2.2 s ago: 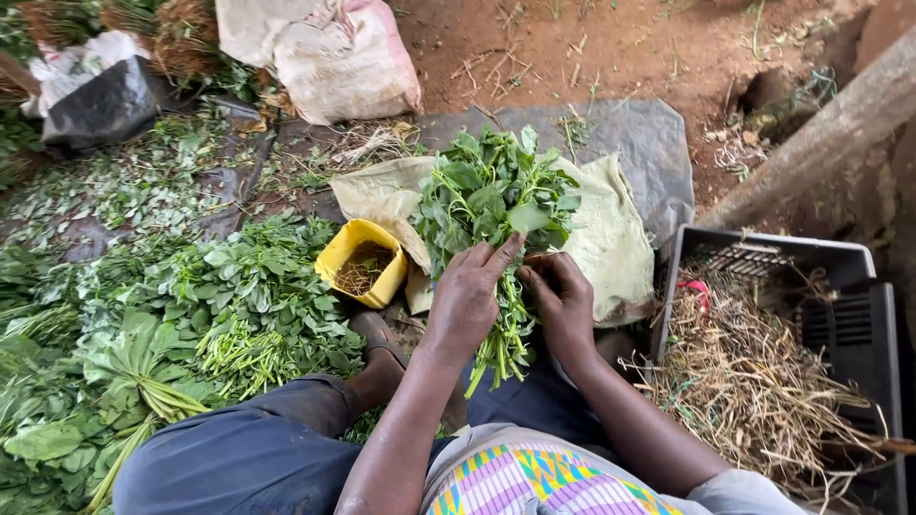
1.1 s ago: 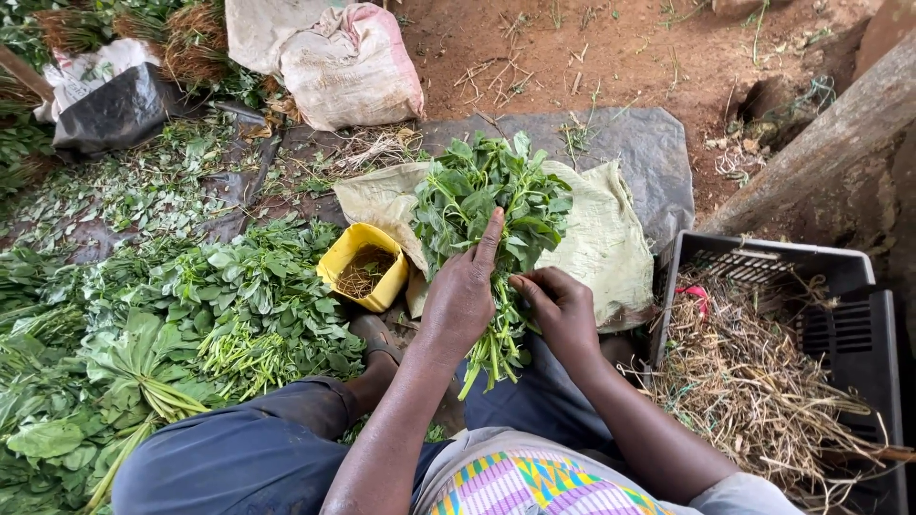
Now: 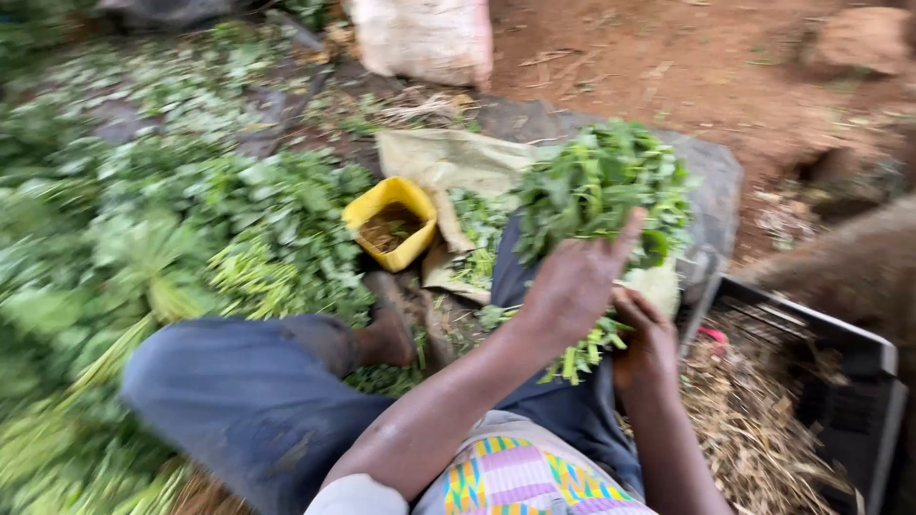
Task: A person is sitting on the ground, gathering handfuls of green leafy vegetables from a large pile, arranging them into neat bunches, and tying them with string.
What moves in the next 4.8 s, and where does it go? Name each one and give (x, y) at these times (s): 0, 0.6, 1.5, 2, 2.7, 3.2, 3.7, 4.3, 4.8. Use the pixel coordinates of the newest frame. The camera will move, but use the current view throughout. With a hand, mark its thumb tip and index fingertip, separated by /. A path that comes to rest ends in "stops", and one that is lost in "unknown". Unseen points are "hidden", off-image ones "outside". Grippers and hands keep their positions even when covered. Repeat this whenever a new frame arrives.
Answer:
large bunch of leafy greens: (601, 217) (585, 221) (638, 219) (609, 222) (597, 226) (598, 226) (574, 225) (501, 164) (244, 213)
left hand: (605, 274)/(637, 209) (567, 268)/(613, 201) (629, 279)/(667, 222) (575, 277)/(614, 216) (605, 290)/(595, 279) (579, 286)/(592, 272) (594, 259)/(556, 249) (453, 236)/(427, 184) (261, 251)/(204, 227)
right hand: (615, 290)/(614, 286) (596, 276)/(607, 274) (643, 282)/(640, 280) (606, 272)/(607, 267) (603, 275)/(603, 274) (632, 269)/(644, 259) (609, 250)/(611, 234) (489, 318)/(486, 319) (522, 268)/(520, 264)

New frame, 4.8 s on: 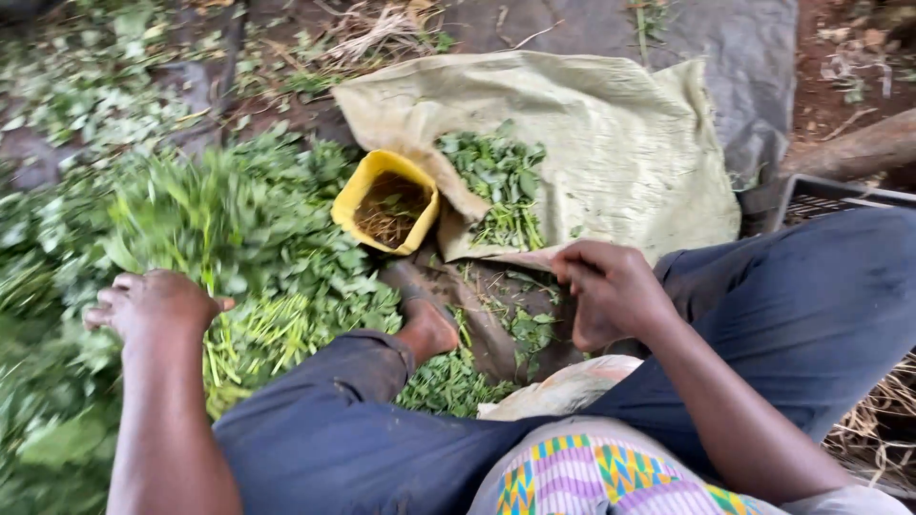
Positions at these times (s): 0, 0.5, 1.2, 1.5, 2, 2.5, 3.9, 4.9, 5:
large bunch of leafy greens: (193, 240) (177, 217) stops
small bunch of leafy greens: (497, 183) (497, 183) (481, 198) (477, 193) (458, 183) (469, 171) (356, 107) (451, 118) (436, 120)
left hand: (232, 297)/(151, 287) (419, 195)/(435, 167) (460, 176)/(454, 173) (486, 175)/(457, 179) (485, 153)/(462, 169) (496, 146)/(479, 142) (366, 77)/(375, 74) (367, 118)/(376, 105) (345, 126)/(345, 101)
right hand: (558, 272)/(555, 267) (519, 204)/(521, 200) (505, 194)/(520, 195) (506, 182)/(513, 182) (472, 163)/(476, 157) (529, 140)/(530, 134) (526, 154)/(525, 129) (458, 253)/(456, 253) (458, 268)/(458, 264)

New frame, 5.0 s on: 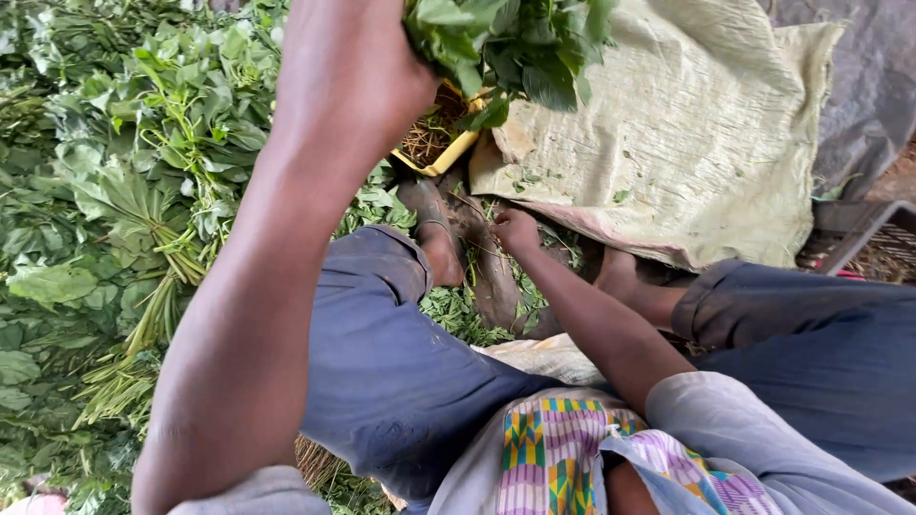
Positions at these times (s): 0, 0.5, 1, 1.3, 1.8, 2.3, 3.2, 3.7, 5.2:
small bunch of leafy greens: (501, 46) outside (648, 122) (613, 58) (627, 134) (580, 124) (567, 112) (563, 112) (551, 105)
left hand: (395, 64)/(400, 31) (448, 51)/(439, 18) (609, 193)/(596, 162) (606, 154)/(583, 121) (633, 211)/(605, 170) (648, 214)/(607, 152) (630, 210)/(578, 127) (621, 210)/(573, 129) (586, 193)/(546, 116)
right hand: (491, 228)/(492, 223) (497, 211)/(498, 213) (593, 168)/(586, 162) (634, 191)/(629, 188) (632, 200)/(635, 198) (675, 204)/(668, 193) (669, 206)/(658, 200) (656, 213)/(647, 206) (656, 217)/(647, 222)

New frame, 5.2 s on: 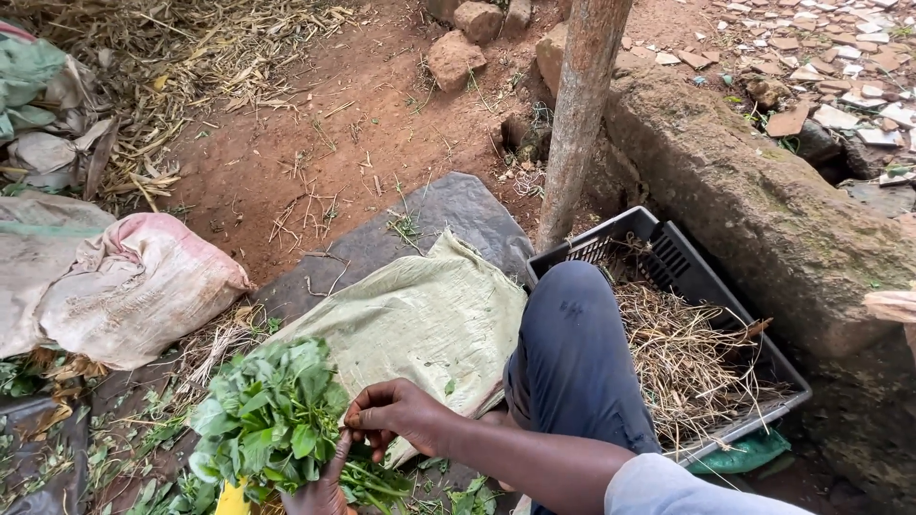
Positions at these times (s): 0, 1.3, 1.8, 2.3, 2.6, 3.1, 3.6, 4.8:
small bunch of leafy greens: (279, 422) (283, 425) (278, 429) (275, 433) (272, 436) (276, 436) stops
left hand: (347, 435)/(287, 427) (351, 440)/(290, 428) (351, 438)/(298, 426) (351, 441)/(297, 427) (346, 447)/(293, 434) (344, 450)/(292, 439) (351, 451)/(302, 439) (351, 455)/(303, 440)
right hand: (346, 420)/(350, 425) (341, 430)/(344, 431) (343, 431)/(344, 432) (345, 432)/(344, 431) (339, 436)/(338, 435) (337, 437)/(339, 435) (351, 436)/(345, 431) (344, 442)/(337, 438)

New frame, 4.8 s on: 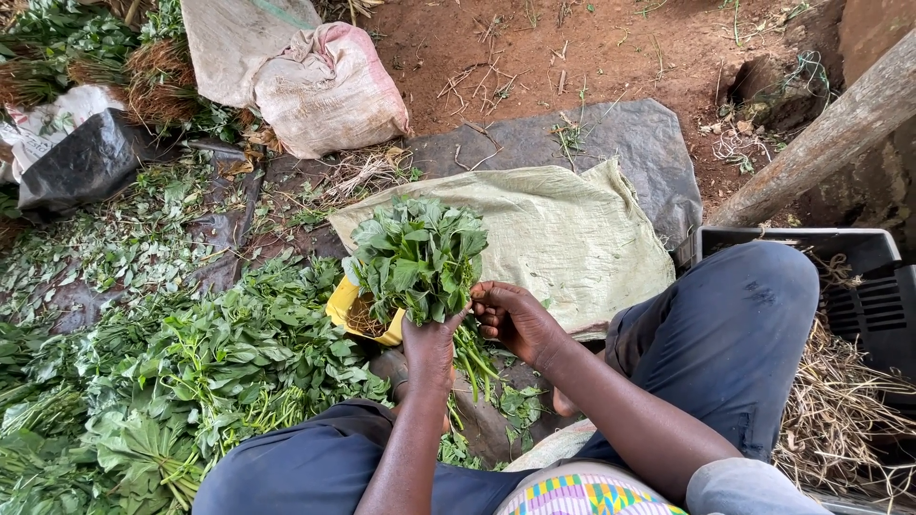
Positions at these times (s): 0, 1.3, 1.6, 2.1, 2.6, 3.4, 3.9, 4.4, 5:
left hand: (472, 310)/(435, 277) (476, 312)/(437, 280) (467, 312)/(434, 282) (456, 311)/(432, 283) (450, 314)/(428, 288) (467, 312)/(430, 287) (469, 316)/(431, 289) (471, 311)/(436, 287) (477, 310)/(432, 281)

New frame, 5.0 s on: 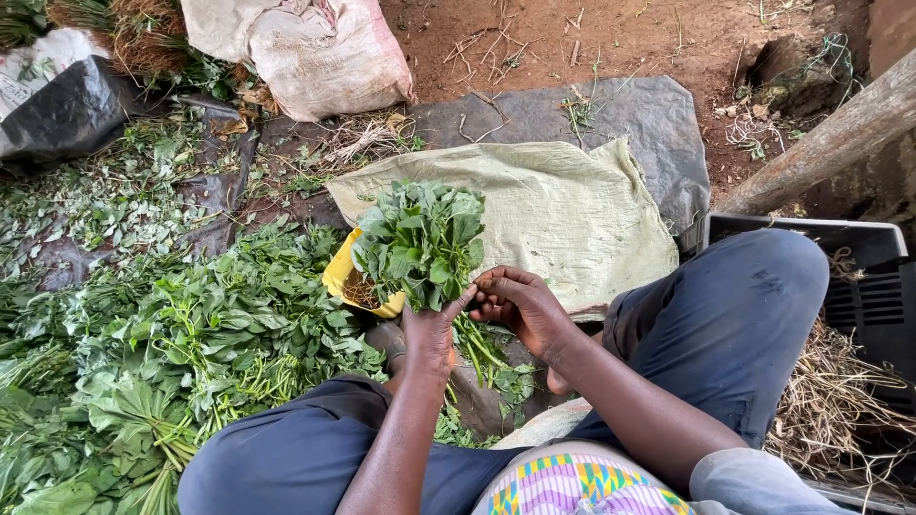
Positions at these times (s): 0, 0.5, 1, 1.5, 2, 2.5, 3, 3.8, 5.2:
left hand: (483, 290)/(436, 258) (490, 295)/(446, 261) (483, 287)/(439, 257) (490, 292)/(450, 263) (483, 289)/(444, 264) (486, 293)/(450, 268) (491, 293)/(458, 270) (482, 292)/(449, 271) (477, 295)/(447, 277)
right hand: (478, 284)/(476, 284) (482, 285)/(481, 285) (474, 285)/(474, 284) (479, 293)/(478, 289) (478, 291)/(477, 288) (478, 294)/(477, 292) (478, 300)/(479, 295) (475, 297)/(474, 294) (470, 303)/(468, 299)

